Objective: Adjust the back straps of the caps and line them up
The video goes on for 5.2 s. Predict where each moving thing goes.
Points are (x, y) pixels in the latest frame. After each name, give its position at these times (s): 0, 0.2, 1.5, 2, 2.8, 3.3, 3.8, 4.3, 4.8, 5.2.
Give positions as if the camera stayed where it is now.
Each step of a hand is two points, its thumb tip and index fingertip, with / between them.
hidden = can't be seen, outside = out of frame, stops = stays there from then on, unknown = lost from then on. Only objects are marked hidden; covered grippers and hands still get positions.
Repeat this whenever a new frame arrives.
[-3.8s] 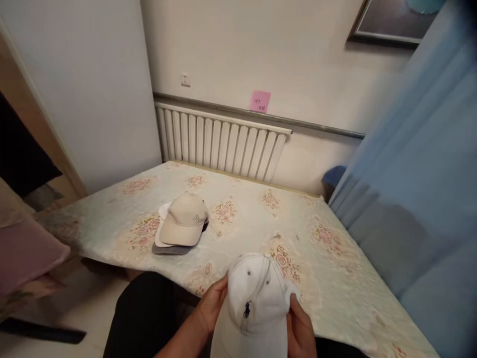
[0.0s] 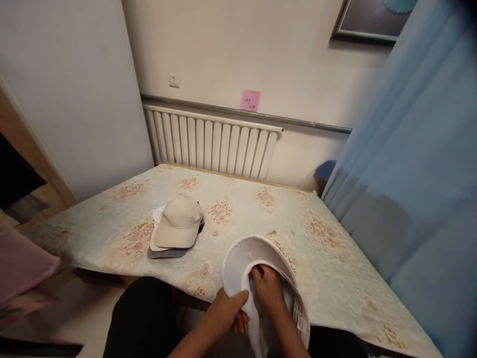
white baseball cap: (261, 278) (254, 273) (247, 280) (247, 275) (244, 271) (235, 269) (234, 266) stops
left hand: (248, 290)/(248, 313) (242, 281)/(243, 306) (225, 263)/(229, 257) (241, 301)/(247, 294) (239, 283)/(240, 286) (237, 288)/(238, 291) (236, 297)/(240, 292) (236, 299)/(240, 296) (233, 292)/(238, 290) (233, 292)/(239, 289)
right hand: (254, 266)/(248, 265) (256, 270)/(251, 263) (273, 272)/(269, 270) (287, 313)/(273, 296) (274, 278)/(274, 294) (246, 284)/(250, 291) (247, 287)/(252, 296) (245, 288)/(252, 297) (245, 285)/(247, 293) (241, 290)/(244, 300)

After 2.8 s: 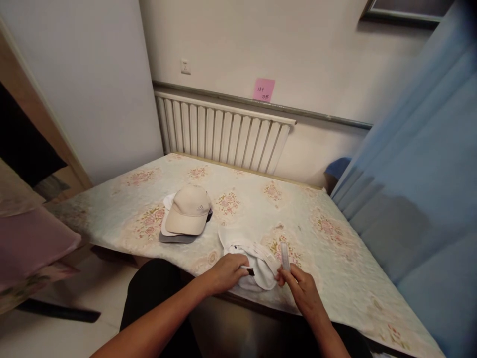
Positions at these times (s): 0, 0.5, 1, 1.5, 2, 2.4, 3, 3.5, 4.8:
white baseball cap: (252, 261) (243, 257) (242, 255) (241, 255) (240, 254) (240, 254) (246, 257) (247, 253) (262, 243)
left hand: (247, 271)/(247, 274) (245, 276)/(245, 278) (243, 284)/(247, 279) (243, 285)/(247, 283) (241, 279)/(245, 277) (241, 279)/(246, 277) (225, 249)/(235, 258) (237, 227)/(233, 228) (256, 283)/(263, 274)
right hand: (282, 269)/(281, 284) (254, 272)/(257, 279) (254, 275)/(259, 284) (252, 276)/(259, 285) (253, 273)/(254, 281) (249, 278)/(251, 287) (265, 262)/(263, 273) (264, 264)/(263, 269) (262, 267)/(262, 266)

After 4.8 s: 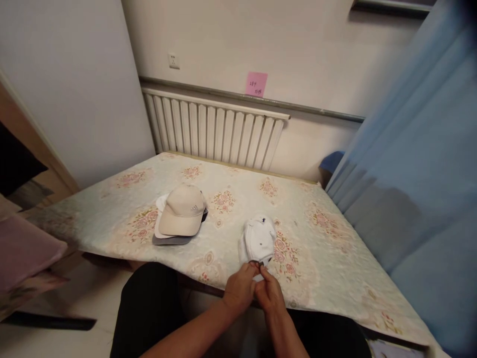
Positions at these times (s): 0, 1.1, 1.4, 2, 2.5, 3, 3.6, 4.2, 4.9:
left hand: (253, 282)/(260, 272) (252, 279)/(252, 283) (251, 280)/(251, 283) (249, 281)/(249, 285) (249, 281)/(248, 285) (250, 281)/(248, 285) (251, 280)/(250, 284) (257, 277)/(258, 281) (264, 275)/(266, 280)
right hand: (259, 266)/(259, 264) (266, 267)/(269, 265) (265, 269)/(268, 266) (265, 277)/(267, 263) (263, 271)/(266, 264) (270, 272)/(275, 263) (266, 279)/(270, 267) (272, 269)/(272, 271) (275, 268)/(276, 272)

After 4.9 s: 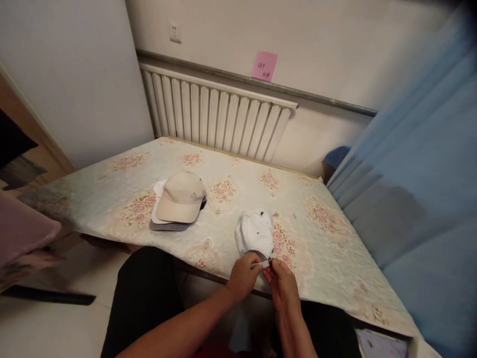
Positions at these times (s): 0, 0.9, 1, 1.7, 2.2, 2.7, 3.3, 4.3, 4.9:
left hand: (260, 265)/(262, 269) (264, 263)/(267, 266) (264, 263)/(267, 266) (264, 260)/(266, 264) (265, 259)/(265, 262) (265, 257)/(265, 258) (266, 257)/(264, 256) (261, 261)/(263, 257) (264, 258)/(261, 257)

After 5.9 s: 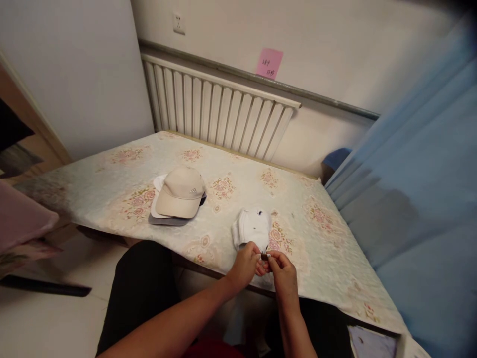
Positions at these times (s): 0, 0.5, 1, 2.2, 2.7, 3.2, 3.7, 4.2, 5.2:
left hand: (260, 256)/(260, 254) (246, 261)/(245, 260) (239, 247)/(241, 249) (247, 259)/(248, 243) (254, 266)/(251, 258) (254, 263)/(249, 262) (251, 256)/(248, 265) (248, 262)/(243, 267) (243, 261)/(237, 262)
right hand: (269, 256)/(267, 253) (269, 258)/(269, 259) (270, 260)/(271, 259) (259, 257)/(261, 255) (254, 260)/(256, 260) (251, 262)/(253, 263) (251, 263)/(252, 264) (250, 267)/(251, 269) (253, 266)/(254, 269)

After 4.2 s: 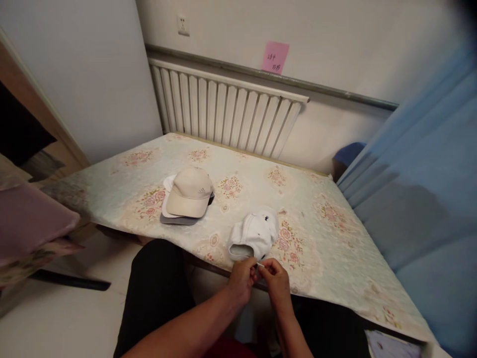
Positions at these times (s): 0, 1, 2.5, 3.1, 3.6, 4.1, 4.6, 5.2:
white baseball cap: (254, 235) (256, 232) (257, 233) (255, 235) (259, 236) (272, 218) (274, 218) (278, 219)
left hand: (257, 261)/(253, 266) (253, 259)/(246, 261) (255, 258)/(252, 256) (256, 259)/(254, 257) (234, 230)/(242, 228) (245, 207)/(255, 203) (243, 207)/(256, 203) (249, 212)/(265, 209)
right hand: (260, 266)/(261, 268) (262, 266)/(264, 268) (264, 257)/(266, 258) (264, 258)/(265, 254) (275, 250)/(277, 244) (300, 235)/(304, 225) (304, 237)/(307, 228) (305, 239)/(309, 231)

